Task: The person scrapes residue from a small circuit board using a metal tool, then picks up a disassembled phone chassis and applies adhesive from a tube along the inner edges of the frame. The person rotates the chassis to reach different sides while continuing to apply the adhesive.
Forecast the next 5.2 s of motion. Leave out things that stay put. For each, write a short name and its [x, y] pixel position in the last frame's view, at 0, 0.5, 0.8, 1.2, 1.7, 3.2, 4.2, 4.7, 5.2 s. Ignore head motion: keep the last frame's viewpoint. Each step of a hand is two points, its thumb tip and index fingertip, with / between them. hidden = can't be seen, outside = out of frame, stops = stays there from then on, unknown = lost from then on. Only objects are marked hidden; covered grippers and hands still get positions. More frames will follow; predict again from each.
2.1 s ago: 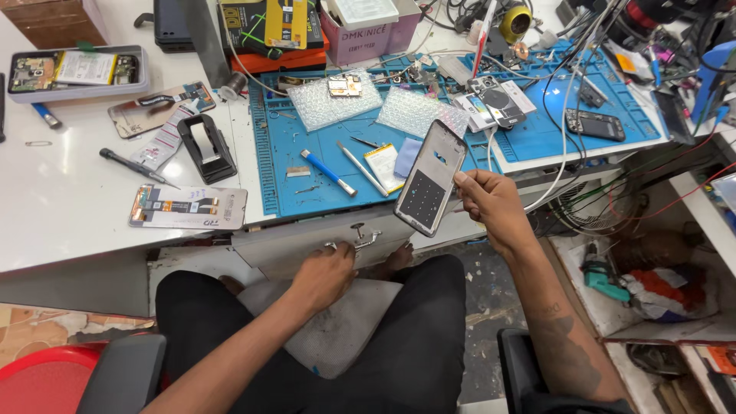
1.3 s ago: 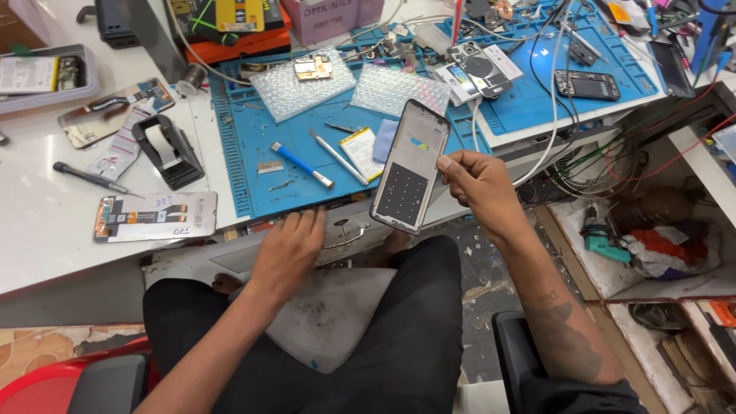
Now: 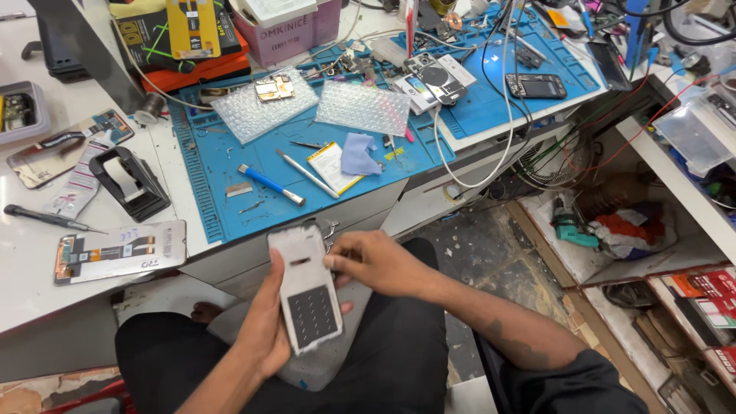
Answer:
phone chassis frame: [305, 287] [293, 318] [272, 305] [251, 351] [201, 326] [123, 333] [89, 263] [172, 301] [176, 291]
white adhesive tube: [78, 184] [78, 184] [78, 184] [78, 184] [78, 184] [198, 121] [256, 152] [278, 210] [278, 222]
left hand: [269, 254]/[324, 255] [250, 288]/[317, 288] [242, 316]/[258, 263] [155, 339]/[219, 303] [148, 317]/[227, 284] [38, 331]/[152, 283] outside/[121, 204] [105, 290]/[224, 248] [125, 281]/[232, 260]
right hand: [329, 262]/[332, 265] [336, 235]/[334, 240] [310, 238]/[308, 262] [250, 309]/[250, 305] [95, 190]/[67, 169] [197, 127]/[203, 99] [280, 134]/[268, 139] [306, 190]/[286, 187] [296, 214]/[285, 200]

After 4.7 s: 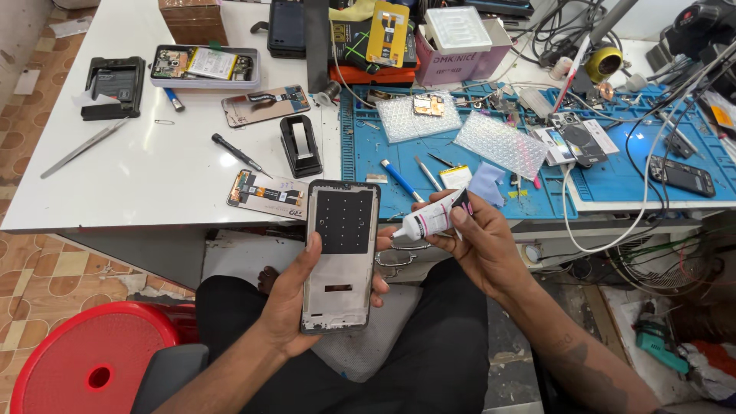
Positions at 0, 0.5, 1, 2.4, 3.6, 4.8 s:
phone chassis frame: [340, 256] [336, 250] [336, 251] [371, 262] [379, 253] [301, 209]
white adhesive tube: [434, 216] [429, 226] [448, 209] [397, 234] [414, 222] [442, 180]
left hand: [311, 229]/[381, 231] [314, 228]/[375, 243] [320, 224]/[377, 239] [360, 260]/[351, 252] [326, 238]/[331, 247] [256, 198]/[336, 200]
right hand: [458, 207]/[436, 199] [442, 224]/[429, 210] [474, 194]/[448, 190] [426, 220]/[403, 219] [438, 209]/[417, 208] [452, 175]/[446, 166]

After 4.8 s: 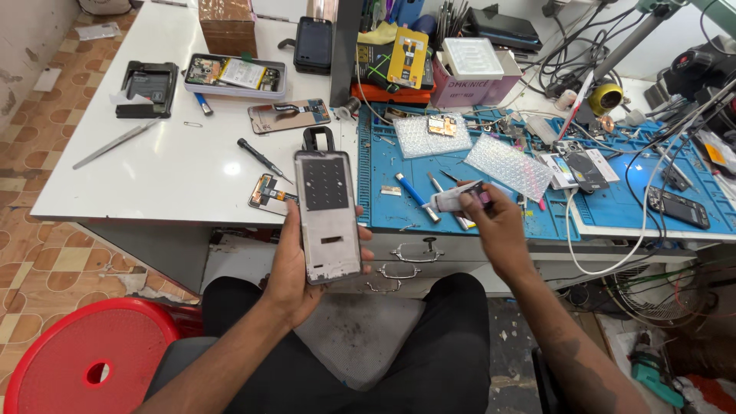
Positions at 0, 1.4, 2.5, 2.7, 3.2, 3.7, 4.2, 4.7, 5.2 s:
phone chassis frame: [327, 216] [365, 314] [357, 351] [314, 311] [230, 329] [230, 352] [261, 401] outside outside
white adhesive tube: [457, 199] [483, 238] [435, 190] [395, 191] [426, 256] outside outside outside outside
left hand: [287, 203]/[358, 211] [388, 390]/[384, 253] [324, 314]/[390, 319] [256, 293]/[342, 280] [137, 342]/[268, 287] [115, 395]/[276, 310] outside/[305, 349] outside/[278, 341] outside/[274, 345]
right hand: [466, 195]/[459, 186] [514, 249]/[475, 222] [449, 188]/[438, 183] [389, 181]/[404, 180] [446, 260]/[427, 240] outside/[431, 399] outside outside outside

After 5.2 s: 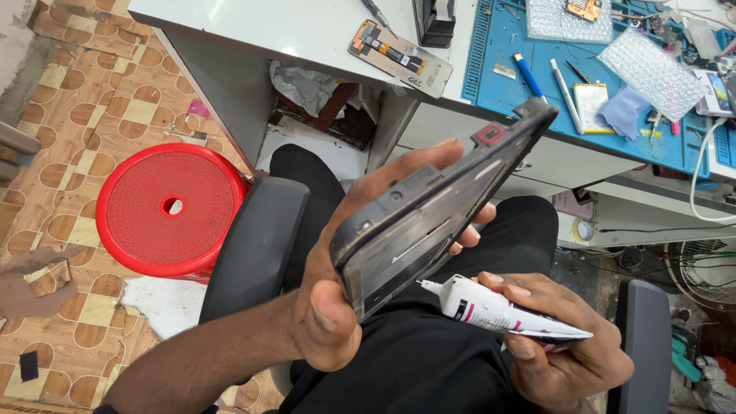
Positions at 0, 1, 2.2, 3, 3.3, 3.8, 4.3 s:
phone chassis frame: [428, 216] [426, 217] [408, 225] [377, 187] [373, 187] [338, 150] [303, 123]
white adhesive tube: [503, 313] [503, 312] [510, 309] [527, 288] [505, 296] [545, 106] [532, 79]
left hand: [312, 298]/[422, 162] [315, 301]/[420, 163] [286, 312]/[413, 161] [282, 263]/[424, 173] [284, 266]/[422, 169] [252, 133]/[375, 120] [209, 97]/[337, 70]
right hand: [516, 329]/[524, 289] [517, 330]/[524, 287] [523, 321]/[527, 279] [545, 315]/[539, 270] [517, 315]/[521, 271] [548, 101]/[560, 87] [518, 80]/[528, 75]

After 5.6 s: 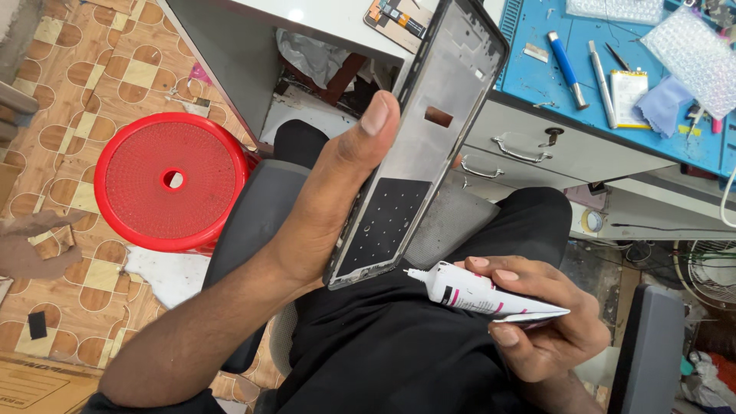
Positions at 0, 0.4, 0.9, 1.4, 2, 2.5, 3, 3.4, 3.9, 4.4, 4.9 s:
phone chassis frame: [416, 155] [428, 154] [452, 154] [477, 158] [492, 158] [499, 161] [503, 163] [506, 165] [514, 167] [516, 170] [517, 172]
white adhesive tube: [485, 296] [487, 287] [503, 280] [515, 278] [526, 269] [532, 267] [531, 266] [533, 266] [541, 260] stops
left hand: [376, 91]/[455, 124] [398, 98]/[470, 135] [432, 104]/[491, 138] [466, 113]/[509, 143] [481, 119]/[515, 148] [484, 127]/[517, 156] [498, 127]/[517, 165] [503, 129]/[525, 161] [515, 132]/[533, 158] [521, 136]/[534, 165] [523, 140]/[536, 167]
right hand: [499, 318]/[506, 266] [497, 308]/[508, 261] [513, 299]/[524, 254] [527, 297]/[533, 257] [535, 287]/[544, 250] [541, 281]/[551, 247] [540, 281]/[549, 249] [541, 280]/[552, 248] [549, 273]/[559, 242] stops

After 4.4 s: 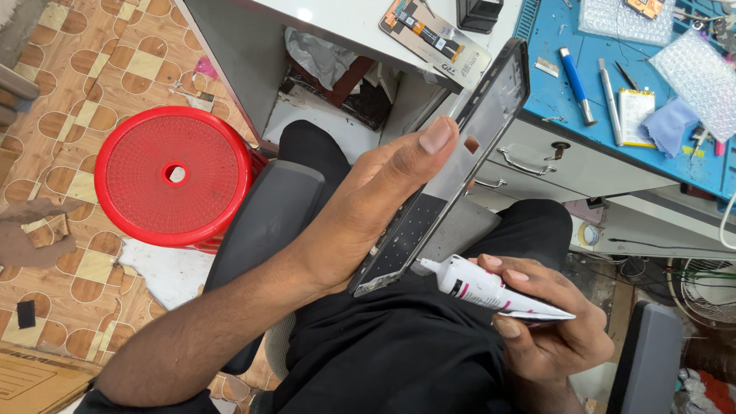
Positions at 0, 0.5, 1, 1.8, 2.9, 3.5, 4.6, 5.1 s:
phone chassis frame: [446, 176] [448, 179] [447, 182] [441, 189] [493, 210] [505, 218] [504, 222] [509, 226]
white adhesive tube: [493, 291] [495, 292] [498, 288] [499, 287] [536, 280] [547, 276] [552, 273] [558, 271]
left hand: [437, 126]/[479, 170] [440, 133]/[483, 174] [437, 136]/[479, 176] [437, 144]/[472, 188] [497, 179]/[504, 214] [512, 190]/[509, 219] [509, 198]/[504, 228] [520, 194]/[529, 218]
right hand: [500, 309]/[518, 271] [501, 312]/[519, 268] [505, 309]/[524, 266] [505, 305]/[523, 267] [543, 296]/[556, 262] [552, 292]/[565, 262] [558, 289]/[572, 257] [564, 286]/[577, 256]

